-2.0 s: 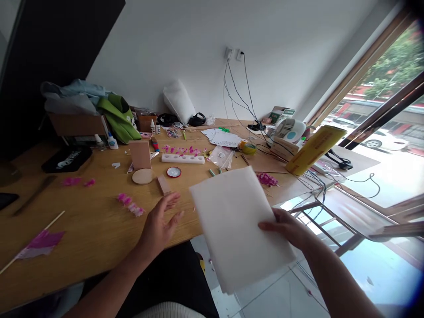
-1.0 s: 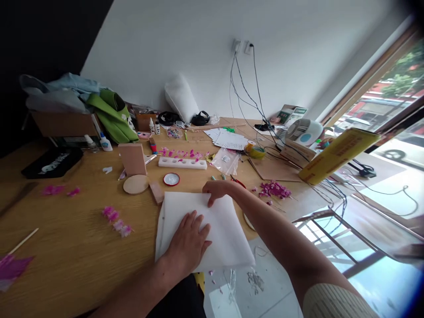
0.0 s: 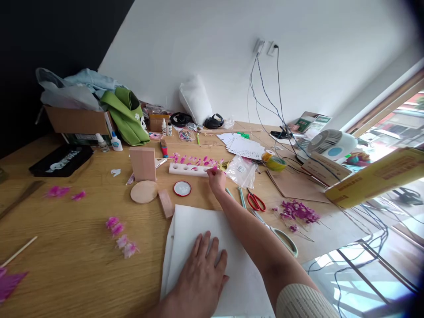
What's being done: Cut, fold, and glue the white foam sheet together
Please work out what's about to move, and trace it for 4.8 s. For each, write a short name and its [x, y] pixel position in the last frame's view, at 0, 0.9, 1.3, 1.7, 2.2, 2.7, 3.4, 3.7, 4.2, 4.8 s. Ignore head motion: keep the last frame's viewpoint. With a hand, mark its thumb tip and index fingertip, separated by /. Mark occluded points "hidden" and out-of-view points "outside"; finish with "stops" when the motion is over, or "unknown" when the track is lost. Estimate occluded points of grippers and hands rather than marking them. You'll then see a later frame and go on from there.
small pink flower on a wire stem: [214, 165] [215, 203] [216, 203] [217, 203] [213, 201] [211, 201] [219, 211] [228, 191] [222, 169] [219, 167]
right hand: [207, 169]/[208, 172] [211, 213]/[208, 217] [209, 211]/[209, 216] [210, 211]/[208, 218] [209, 212]/[208, 218] [207, 214]/[207, 219] [209, 213]/[209, 215] [217, 194]/[217, 198] [214, 177]/[216, 177] [209, 195]/[214, 199]

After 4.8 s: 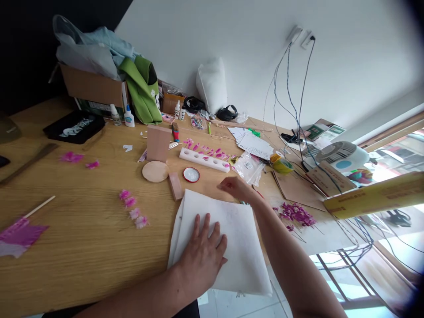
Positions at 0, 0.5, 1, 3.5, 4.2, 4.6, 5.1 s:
small rectangular wooden block: [176, 185] [174, 184] [206, 174] [214, 187] stops
yellow tape roll: [282, 164] [282, 164] [282, 164] [306, 162] [347, 220] [330, 218] outside
left hand: [229, 259]/[225, 237] [228, 259]/[227, 237] [228, 258]/[226, 237] [216, 257]/[230, 247] [233, 269]/[230, 244] [288, 241]/[262, 208] [343, 316]/[309, 294]
right hand: [218, 185]/[221, 189] [173, 192]/[179, 182] [206, 178]/[208, 168] [311, 165]/[311, 166] [367, 248]/[349, 234] [357, 247]/[336, 232] outside

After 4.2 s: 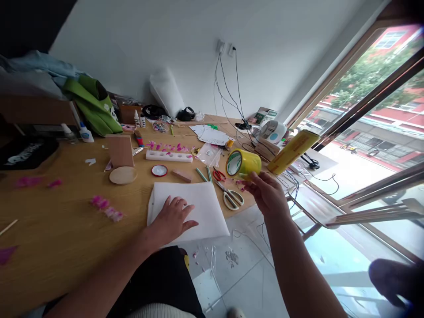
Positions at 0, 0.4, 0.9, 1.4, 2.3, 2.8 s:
yellow tape roll: [243, 163] [233, 164] [275, 163] [334, 234] [212, 304] [235, 286]
left hand: [196, 222]/[194, 208] [220, 187]/[208, 175] [234, 205]/[227, 207] unknown
right hand: [251, 174]/[250, 172] [241, 172]/[241, 172] [280, 178]/[280, 176] [339, 256]/[341, 255] [235, 266]/[222, 273] [266, 273]/[248, 274]

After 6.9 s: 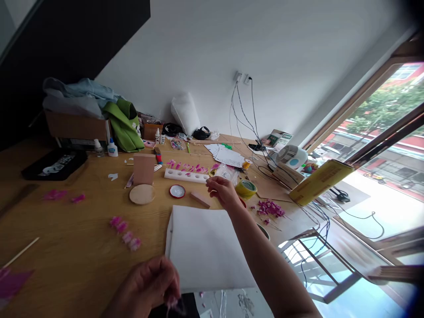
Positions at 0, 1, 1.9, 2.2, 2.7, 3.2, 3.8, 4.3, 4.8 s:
small pink flower on a wire stem: hidden [190, 226] [186, 237] [196, 237] [214, 241] [237, 260] [248, 282] [232, 269] [234, 270]
large white-handled scissors: [262, 230] [262, 230] [262, 230] [253, 231] [281, 251] outside outside [306, 293] [257, 239]
right hand: [206, 180]/[209, 183] [194, 268]/[198, 265] [224, 263]/[222, 267] [257, 235]/[256, 234] [288, 264]/[280, 261] outside outside [302, 302]/[312, 316] [254, 238]/[259, 236]

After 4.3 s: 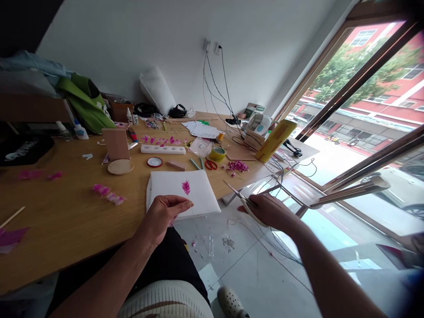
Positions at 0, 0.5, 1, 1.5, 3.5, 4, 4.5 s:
small pink flower on a wire stem: [186, 187] [188, 189] [190, 193] [193, 183] [182, 143] stops
large white-handled scissors: [244, 201] [222, 185] stops
left hand: [196, 203]/[193, 205] [196, 205]/[193, 208] [197, 206]/[197, 211] [190, 206]/[187, 212] unknown
right hand: [240, 207]/[247, 214] [220, 185]/[224, 183] [187, 201]/[189, 203] [182, 203]/[185, 206] [176, 150]/[178, 149] stops

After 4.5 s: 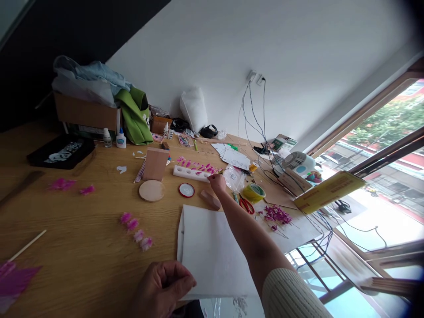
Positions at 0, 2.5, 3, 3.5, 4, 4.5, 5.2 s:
white foam sheet: [215, 250] [215, 250] [215, 250] [215, 250] [215, 250] [222, 249] [230, 277]
right hand: [207, 177]/[210, 177] outside outside outside [293, 294]/[285, 289] [266, 278]/[260, 278] outside/[294, 310]

